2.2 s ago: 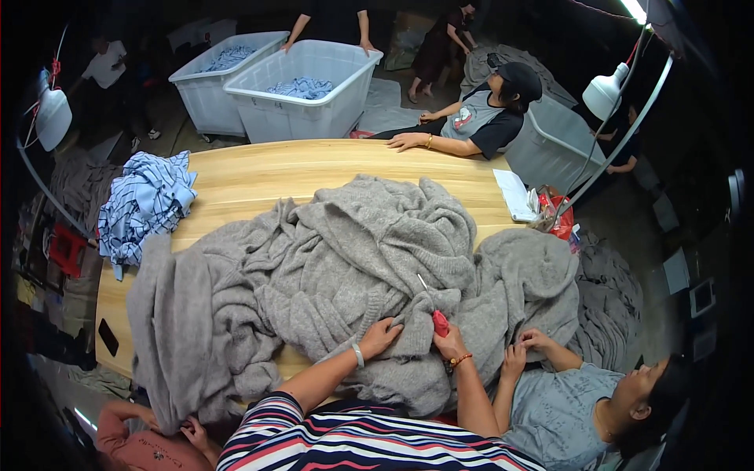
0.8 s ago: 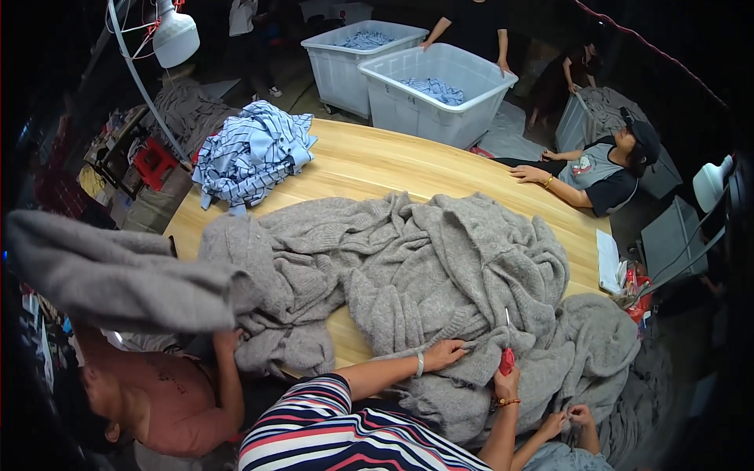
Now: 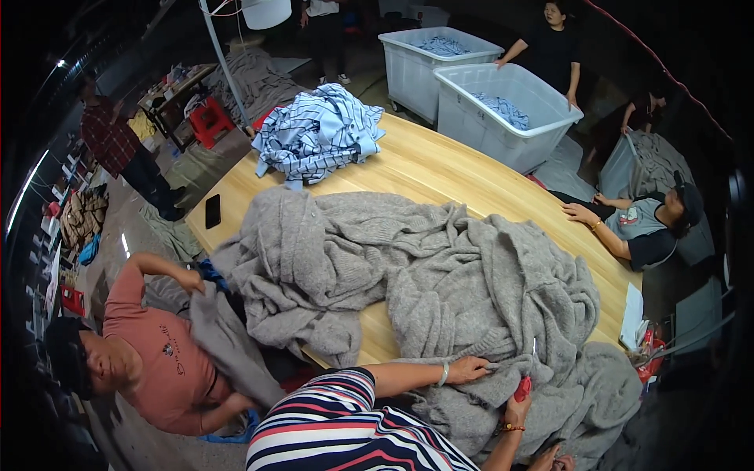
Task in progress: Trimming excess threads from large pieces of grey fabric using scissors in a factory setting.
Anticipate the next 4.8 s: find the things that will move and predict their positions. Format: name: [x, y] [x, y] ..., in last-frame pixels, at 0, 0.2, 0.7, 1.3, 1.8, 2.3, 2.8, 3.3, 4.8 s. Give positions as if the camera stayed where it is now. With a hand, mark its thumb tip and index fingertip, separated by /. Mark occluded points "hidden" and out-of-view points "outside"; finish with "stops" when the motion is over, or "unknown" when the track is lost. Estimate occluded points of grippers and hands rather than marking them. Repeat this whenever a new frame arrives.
red-handled scissors: [527, 378] [526, 384] [580, 390] [544, 412] [487, 411] [469, 405] [469, 416] [471, 419] [533, 408]
grey knit sweater: [471, 365] [474, 374] [473, 370] [475, 378] [481, 383] [478, 376] [476, 366] [474, 365] [507, 352]
left hand: [488, 372]/[490, 371] [489, 376]/[489, 375] [455, 322]/[459, 326] [469, 350]/[471, 346] [469, 355]/[471, 353] [479, 342]/[467, 340] [478, 345]/[479, 346] [474, 353]/[474, 353] [529, 310]/[536, 310]
right hand: [510, 387]/[515, 379] [509, 392]/[519, 383] [560, 396]/[556, 400] [533, 420]/[543, 411] [476, 427]/[483, 426] [462, 429]/[466, 429] [463, 435]/[470, 432] [468, 438]/[476, 433] [517, 424]/[527, 419]

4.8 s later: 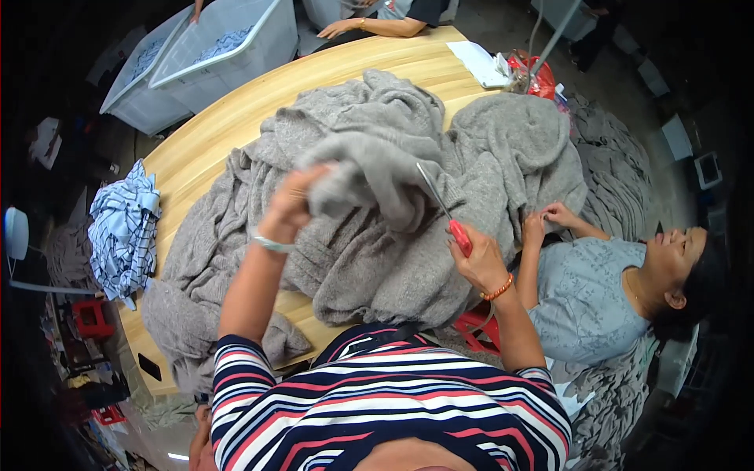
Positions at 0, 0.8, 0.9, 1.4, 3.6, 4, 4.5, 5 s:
red-handled scissors: [450, 219] [428, 231] [446, 230] [538, 241] [427, 224] [390, 207] [400, 203] [375, 210]
grey knit sweater: [371, 206] [334, 258] [356, 249] [415, 235] stops
grey knit sweater: [348, 118] [348, 118] [348, 118] [348, 118] [303, 158] [277, 143] [270, 144] [299, 157]
left hand: [326, 168]/[339, 158] [345, 217]/[416, 169] [403, 181]/[455, 151] [393, 175]/[387, 145] [280, 184]/[278, 184] [209, 132]/[224, 114] [198, 115]/[207, 102] [277, 135]/[276, 132]
right hand: [453, 244]/[457, 231] [427, 241]/[428, 222] [437, 237]/[438, 217] [526, 257]/[530, 243] [437, 246]/[435, 229] [403, 232]/[400, 213] [408, 226]/[406, 208] [391, 231]/[392, 218]

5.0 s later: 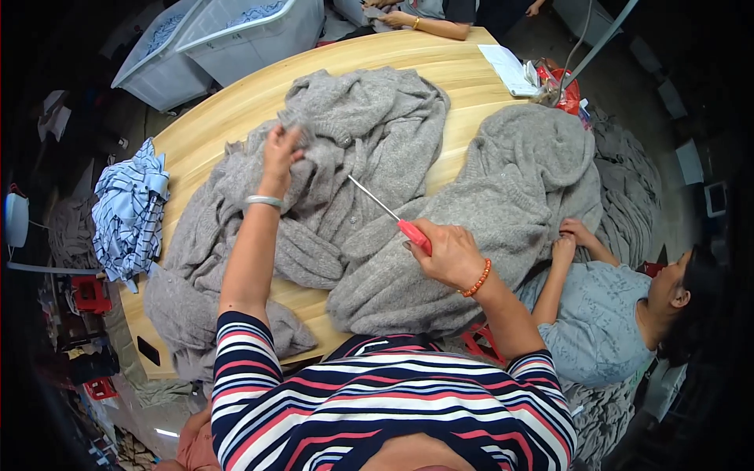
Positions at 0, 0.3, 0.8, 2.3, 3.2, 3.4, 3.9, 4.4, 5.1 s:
red-handled scissors: [397, 220] [384, 231] [373, 248] [401, 233] [378, 257] [383, 246] [381, 258] [396, 246] [380, 240]
grey knit sweater: [318, 153] [299, 162] [301, 164] [320, 173] [320, 176] [315, 176] [307, 191] [320, 187] [303, 200]
left hand: [297, 129]/[295, 125] [322, 170]/[308, 160] [304, 187]/[310, 182] [279, 157]/[280, 145] [283, 173]/[291, 168] [270, 175]/[273, 168] [298, 217]/[303, 204] [323, 231]/[324, 217] [263, 242]/[246, 217]
right hand: [412, 244]/[414, 231] [403, 248]/[408, 240] [396, 262]/[402, 254] [416, 260]/[417, 243] [399, 276]/[403, 267] [399, 266]/[404, 256] [402, 275]/[406, 266] [407, 275]/[411, 265] [399, 272]/[402, 264]

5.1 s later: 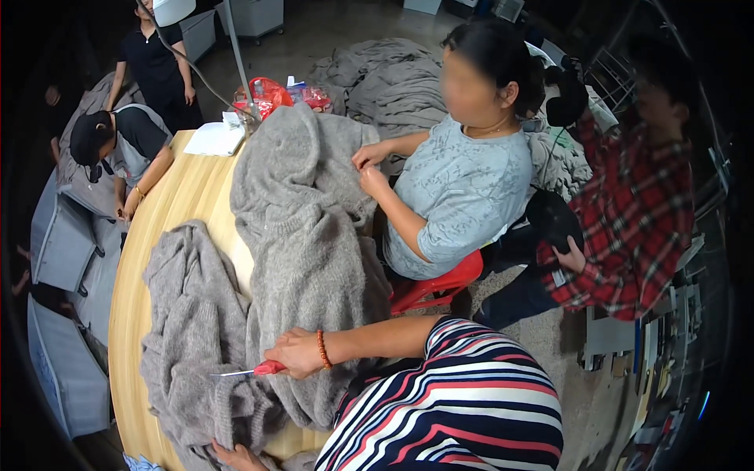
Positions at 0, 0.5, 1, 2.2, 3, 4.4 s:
red-handled scissors: [254, 371] [248, 361] hidden [289, 274] [292, 278] [265, 328]
grey knit sweater: [212, 394] [205, 422] [178, 466] [308, 318] [303, 329] [303, 329]
grey knit sweater: [191, 288] [191, 288] [191, 288] [191, 288] [181, 350] [184, 365]
left hand: [235, 440]/[210, 439] outside unknown
right hand: [289, 370]/[284, 363] [275, 368]/[270, 357] [301, 397]/[271, 397] [305, 285]/[296, 275] [305, 285]/[295, 276] [288, 333]/[273, 321]

